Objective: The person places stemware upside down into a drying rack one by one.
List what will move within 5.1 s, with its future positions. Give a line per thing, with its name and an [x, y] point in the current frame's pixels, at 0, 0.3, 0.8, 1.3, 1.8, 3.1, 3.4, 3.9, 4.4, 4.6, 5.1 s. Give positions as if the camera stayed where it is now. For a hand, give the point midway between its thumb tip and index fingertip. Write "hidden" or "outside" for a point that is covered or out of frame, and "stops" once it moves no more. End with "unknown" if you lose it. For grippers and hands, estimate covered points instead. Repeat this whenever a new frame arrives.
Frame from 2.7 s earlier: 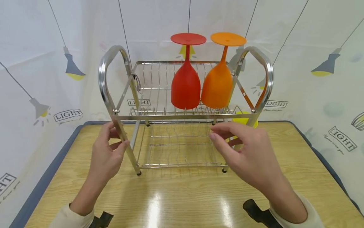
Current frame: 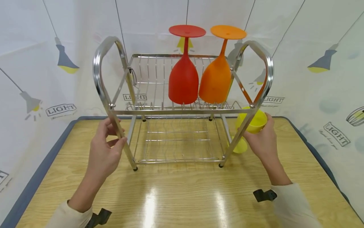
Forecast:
yellow plastic wine glass: [249, 126] [263, 130] [269, 139] [264, 145] [251, 149] [194, 161] [184, 169] [180, 166] [186, 168] stops
left hand: [127, 128] [126, 129] [126, 130] [127, 130] [126, 131] [157, 146] [168, 150] [172, 153] [177, 156] [179, 160] [180, 165]
right hand: [248, 120] [260, 122] [265, 129] [258, 134] [243, 136] [192, 150] [186, 159] [183, 177] [189, 174] [189, 172] [187, 172]

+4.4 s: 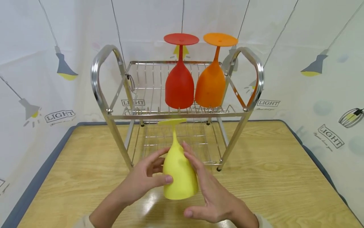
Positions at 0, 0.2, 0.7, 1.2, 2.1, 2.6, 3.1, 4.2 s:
yellow plastic wine glass: [179, 165] [179, 166] [178, 166] [177, 167] [159, 142] hidden hidden [149, 77]
left hand: [174, 159] [176, 163] [177, 167] [176, 167] [155, 154] unknown
right hand: [186, 176] [186, 174] [183, 174] [180, 166] [228, 134] [240, 128] [233, 130] [232, 132]

